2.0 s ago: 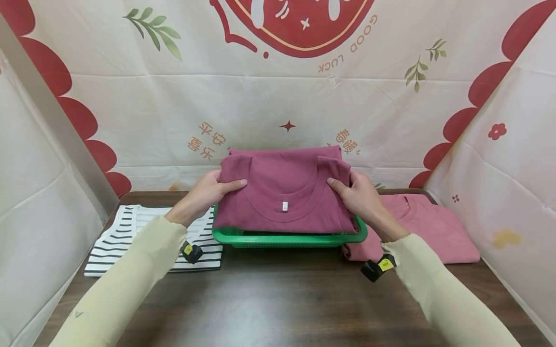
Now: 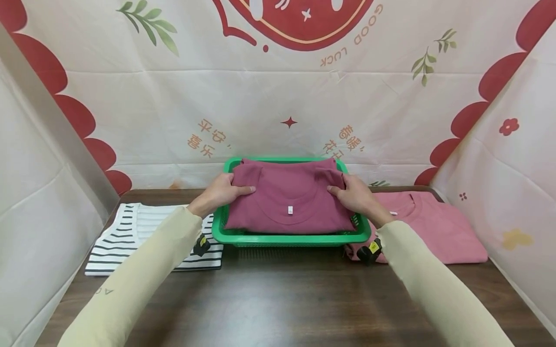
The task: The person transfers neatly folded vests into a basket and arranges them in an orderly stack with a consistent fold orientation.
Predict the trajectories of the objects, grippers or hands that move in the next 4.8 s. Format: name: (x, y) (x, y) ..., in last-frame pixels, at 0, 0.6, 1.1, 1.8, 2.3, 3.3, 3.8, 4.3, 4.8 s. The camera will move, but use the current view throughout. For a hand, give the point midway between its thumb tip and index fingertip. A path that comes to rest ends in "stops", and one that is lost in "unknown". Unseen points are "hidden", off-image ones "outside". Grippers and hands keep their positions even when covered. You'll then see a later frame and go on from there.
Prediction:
folded mauve vest: (289, 198) (289, 201) (289, 203) (288, 205) stops
left hand: (260, 189) (261, 192) (261, 196) (260, 198) (259, 199) (259, 200) (259, 201) (256, 202) (253, 192)
right hand: (339, 185) (337, 190) (336, 192) stops

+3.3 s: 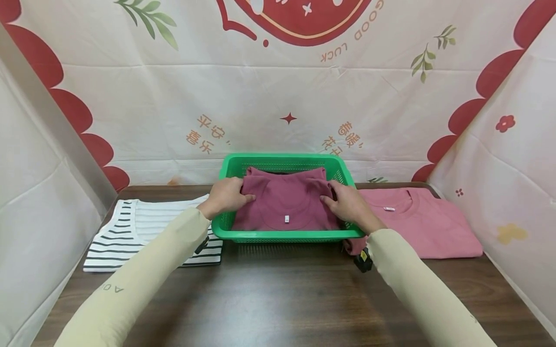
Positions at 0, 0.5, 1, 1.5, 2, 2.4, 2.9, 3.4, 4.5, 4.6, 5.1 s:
left hand: (259, 197) (259, 198) (256, 198) (253, 189) (257, 190) (256, 191) (238, 192) (203, 206) (134, 224) (130, 224) (121, 223)
right hand: (331, 193) (331, 190) (331, 191) (333, 192) (333, 195) (330, 194) (322, 193) (287, 216) (228, 261) (227, 257) (223, 250)

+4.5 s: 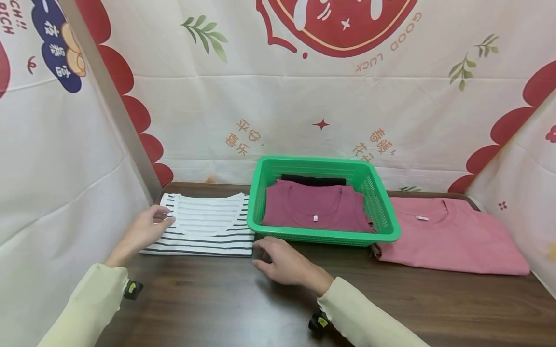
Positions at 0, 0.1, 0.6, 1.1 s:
left hand: (181, 215) (177, 214) (169, 213) (166, 213)
right hand: (261, 253) (260, 250) (256, 244) (249, 241)

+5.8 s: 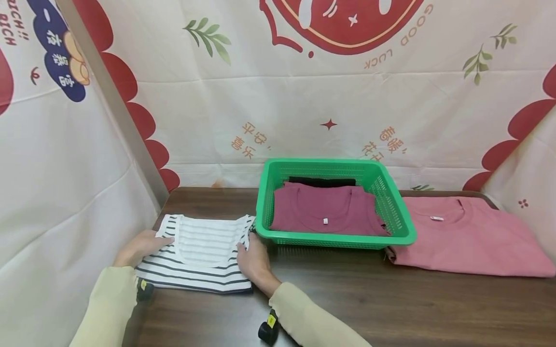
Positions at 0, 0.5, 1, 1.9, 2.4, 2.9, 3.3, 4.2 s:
folded black-and-white striped vest: (200, 254) (197, 252) (196, 250) (198, 246) (204, 241) (209, 235) (216, 226) (234, 211)
right hand: (254, 236) (240, 230) (238, 223) (236, 214) (240, 207) (245, 199) (253, 190) (281, 177)

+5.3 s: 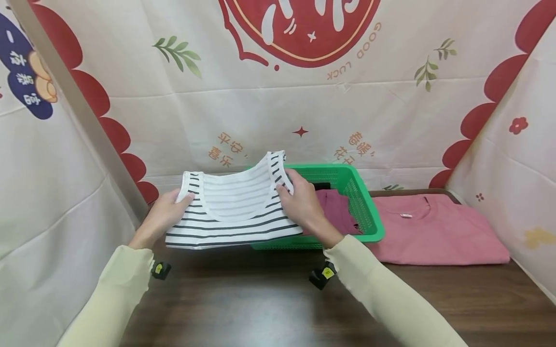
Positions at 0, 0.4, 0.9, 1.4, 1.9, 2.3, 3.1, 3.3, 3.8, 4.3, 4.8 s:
folded black-and-white striped vest: (235, 206) (244, 204) (252, 202) (264, 199) (276, 198) (284, 196) (296, 198) (298, 199) (299, 201) (300, 205) (297, 207)
left hand: (203, 193) (213, 190) (219, 188) (231, 185) (242, 182) (250, 180) (263, 182) (266, 183) (267, 188) (269, 193) (266, 195)
right hand: (287, 175) (298, 174) (307, 173) (319, 173) (330, 171) (339, 170) (349, 173) (350, 175) (351, 180) (351, 186) (348, 189)

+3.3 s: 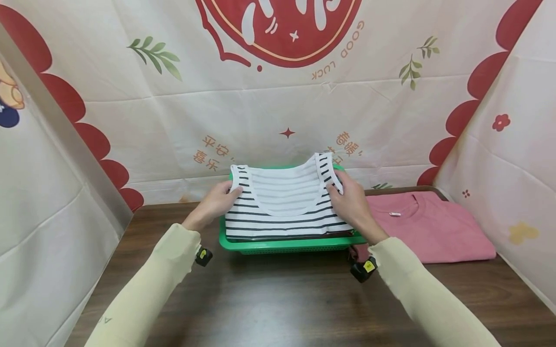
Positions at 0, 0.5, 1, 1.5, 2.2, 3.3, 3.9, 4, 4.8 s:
folded black-and-white striped vest: (285, 201) (287, 204) (288, 207) (285, 210) (284, 211) stops
left hand: (252, 186) (254, 192) (256, 197) (253, 198) (254, 200) (253, 198) (253, 199) (253, 200) (253, 207)
right hand: (337, 176) (338, 181) (338, 187) (336, 189) (334, 193) stops

